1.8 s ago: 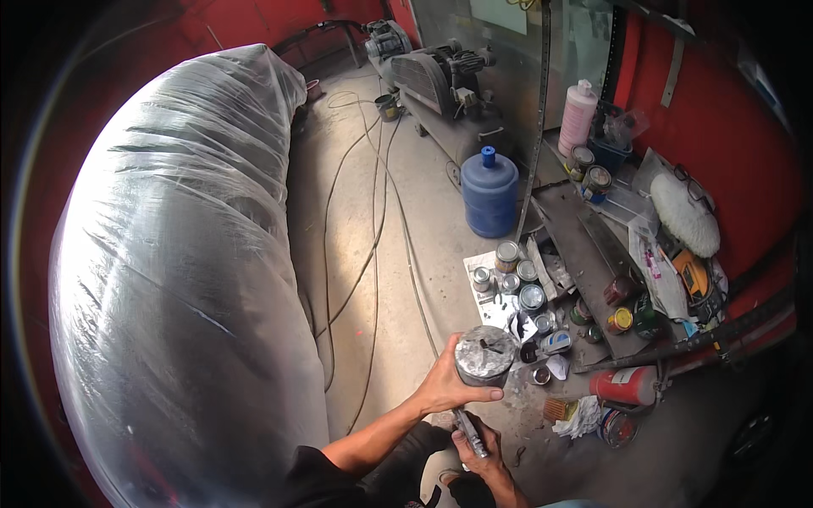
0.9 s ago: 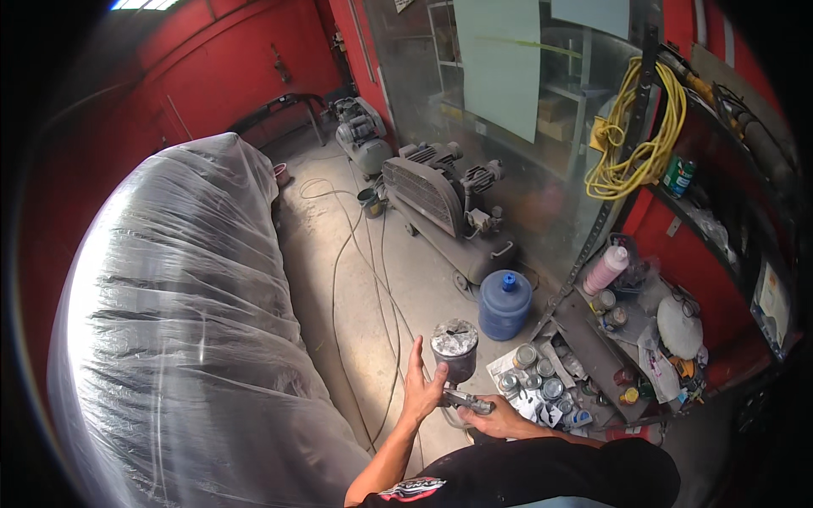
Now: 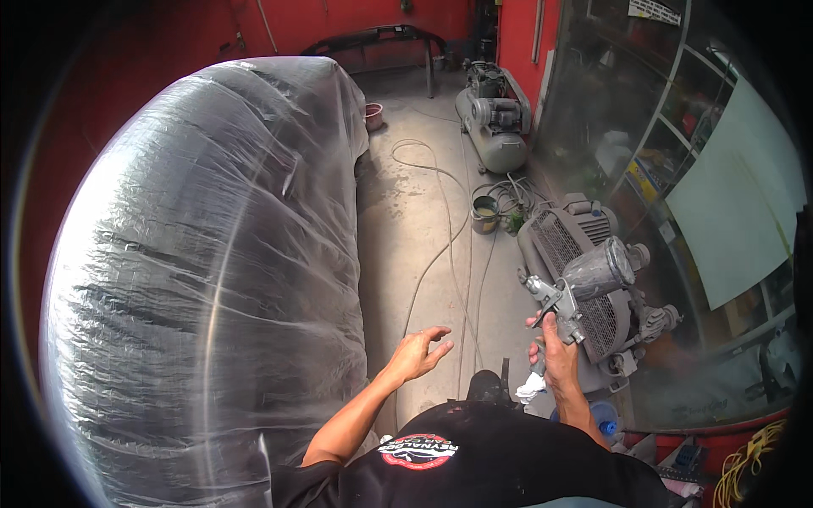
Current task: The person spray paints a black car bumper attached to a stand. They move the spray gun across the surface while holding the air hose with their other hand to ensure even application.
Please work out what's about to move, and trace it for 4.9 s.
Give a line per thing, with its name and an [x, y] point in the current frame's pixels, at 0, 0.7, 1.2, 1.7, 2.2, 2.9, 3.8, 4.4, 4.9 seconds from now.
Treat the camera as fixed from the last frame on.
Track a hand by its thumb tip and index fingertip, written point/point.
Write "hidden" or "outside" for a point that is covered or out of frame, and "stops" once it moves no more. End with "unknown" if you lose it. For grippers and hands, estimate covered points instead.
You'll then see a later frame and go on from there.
metal spray gun with paint cup: [569, 295] [447, 92] [470, 54] [447, 16] [428, 8] [383, 6] [320, 22] [286, 31] [284, 37]
long dark air hose: [464, 311] [434, 146] [462, 103] [460, 100] [432, 59] [359, 44] [303, 51] [264, 59] [271, 79]
left hand: [452, 345]/[446, 331] [357, 257]/[358, 269] [386, 141]/[381, 148] [446, 83]/[446, 89] [414, 60]/[414, 63] [341, 36]/[345, 39] [290, 30]/[289, 34] [256, 41]/[255, 43] [264, 68]/[265, 68]
right hand: [551, 314]/[539, 318] [446, 97]/[438, 111] [470, 54]/[464, 62] [449, 17]/[443, 23] [429, 8]/[430, 12] [386, 5]/[382, 10] [320, 21]/[319, 26] [285, 31]/[284, 33] [279, 38]/[282, 40]

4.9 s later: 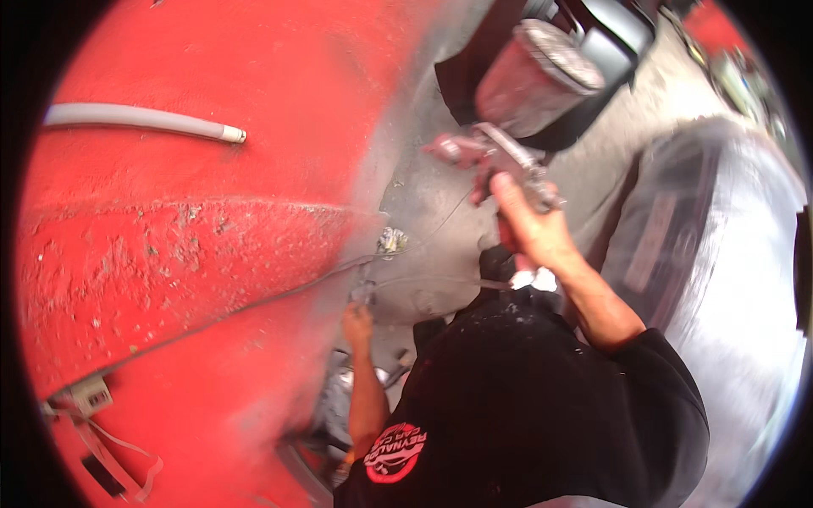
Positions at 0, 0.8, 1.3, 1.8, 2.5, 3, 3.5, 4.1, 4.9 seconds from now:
metal spray gun with paint cup: [508, 140] [528, 339] [560, 240] [491, 203] [463, 197] [466, 198] [413, 155] [408, 134] [386, 133]
long dark air hose: [432, 282] [444, 324] [475, 229] [460, 220] [417, 210] [416, 216] [412, 212] [419, 207] [411, 206]
left hand: [362, 310]/[352, 304] [409, 313]/[404, 301] [434, 258]/[430, 246] [446, 225]/[443, 217] [445, 233]/[440, 203] [458, 220]/[456, 196] [410, 163]/[421, 155] [396, 142]/[417, 143] [375, 143]/[397, 140]
right hand: [491, 187]/[473, 170] [504, 358]/[503, 346] [538, 246]/[545, 237] [474, 216]/[479, 210] [443, 208]/[456, 203] [433, 221]/[461, 204] [504, 299]/[516, 299] [511, 291]/[515, 289] [505, 287]/[516, 286]

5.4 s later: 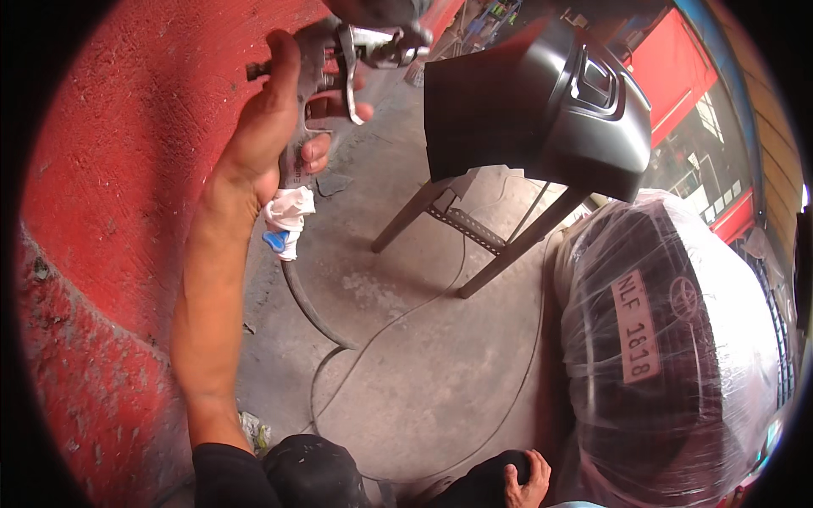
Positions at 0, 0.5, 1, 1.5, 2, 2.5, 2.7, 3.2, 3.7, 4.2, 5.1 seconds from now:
metal spray gun with paint cup: [343, 44] [331, 72] [388, 110] [374, 68] [476, 54] [451, 73] [433, 65] [442, 38] [522, 114] [336, 122] [440, 10]
long dark air hose: [340, 345] [352, 338] [381, 373] [353, 328] [292, 266] [313, 291] [351, 316] [355, 291] [415, 342] [372, 336] [382, 334]
left hand: [283, 32]/[349, 74] [290, 78]/[315, 119] [332, 96]/[381, 157] [340, 70]/[352, 108] [462, 55]/[432, 62] [399, 41]/[418, 88] outside/[457, 33] [423, 23]/[413, 72] [472, 54]/[489, 108] [311, 134]/[330, 163] outside/[390, 56]

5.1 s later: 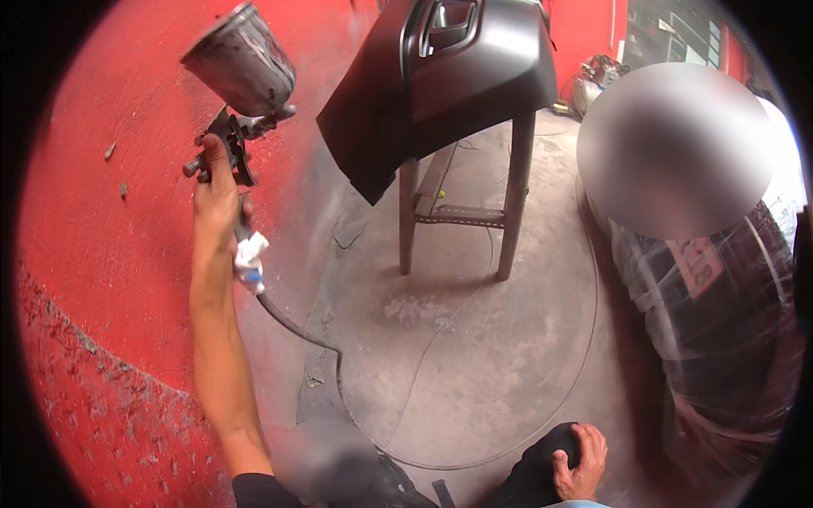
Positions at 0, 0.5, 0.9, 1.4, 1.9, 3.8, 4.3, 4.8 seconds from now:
metal spray gun with paint cup: [236, 121] [587, 244] [616, 293] [745, 231] [708, 47] outside outside outside
long dark air hose: [335, 349] [437, 366] [474, 356] [724, 384] outside hidden hidden hidden
left hand: [209, 135]/[245, 164] [594, 280]/[565, 246] [596, 347]/[563, 301] [572, 488]/[554, 417] [378, 349]/[371, 341] outside unknown
right hand: [551, 452]/[577, 431] [626, 345]/[606, 281] [590, 340]/[594, 299] [744, 255]/[716, 253] [696, 19]/[696, 64] outside outside outside

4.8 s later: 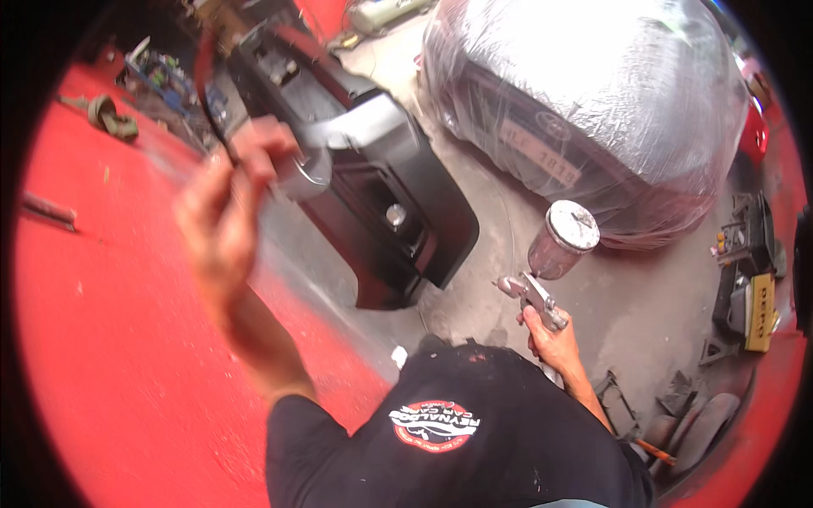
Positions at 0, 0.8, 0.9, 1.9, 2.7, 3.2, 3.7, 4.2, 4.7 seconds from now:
metal spray gun with paint cup: [540, 282] [545, 284] [543, 283] [466, 275] [343, 253] [474, 137] [388, 131] [526, 176] [584, 222]
long dark air hose: hidden hidden hidden [446, 340] [472, 362] [515, 343] [510, 346] [529, 356] [542, 325]
left hand: [238, 163]/[251, 138] outside outside [409, 370]/[407, 377] [444, 369]/[436, 332] [461, 370]/[470, 356] [453, 377]/[466, 365] [478, 365]/[487, 350] [434, 396]/[428, 394]
right hand: [524, 310]/[523, 323] [533, 309]/[531, 323] [531, 309]/[530, 323] [454, 309]/[463, 305] [333, 277]/[349, 284] [455, 161]/[467, 186] [391, 136]/[403, 170] [514, 200]/[518, 227] [570, 237]/[571, 257]

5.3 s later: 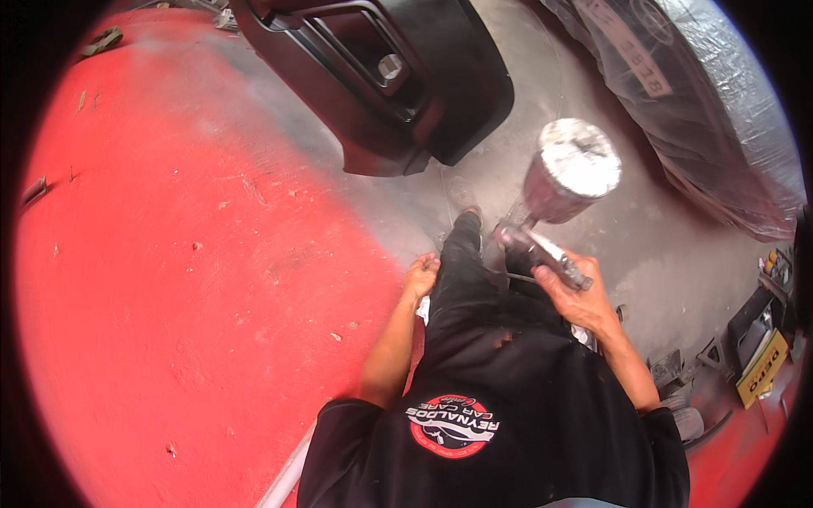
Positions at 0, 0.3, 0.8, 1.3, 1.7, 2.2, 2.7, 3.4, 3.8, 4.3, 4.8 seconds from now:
metal spray gun with paint cup: [540, 229] [574, 155] [513, 195] [498, 70] [507, 159] [288, 10] [224, 116] outside hidden outside hidden
long dark air hose: [514, 277] [501, 253] [486, 262] [514, 272] [521, 290] [543, 234] [536, 225] [549, 237] [570, 229] [552, 202] [591, 148]
left hand: [437, 262]/[432, 256] [426, 265]/[423, 260] [425, 262]/[420, 257] [488, 271]/[499, 241] [466, 275]/[470, 250] [490, 270]/[505, 247] [485, 268]/[495, 259] [462, 267]/[479, 259] [465, 261]/[485, 257] [471, 257]/[494, 250] [539, 220]/[535, 219]
right hand: [539, 264]/[539, 251] [541, 196]/[547, 197] [501, 233]/[507, 226] [481, 101]/[467, 127] [494, 180]/[497, 209] [284, 63]/[322, 78] [232, 149]/[257, 129] outside outside outside unknown

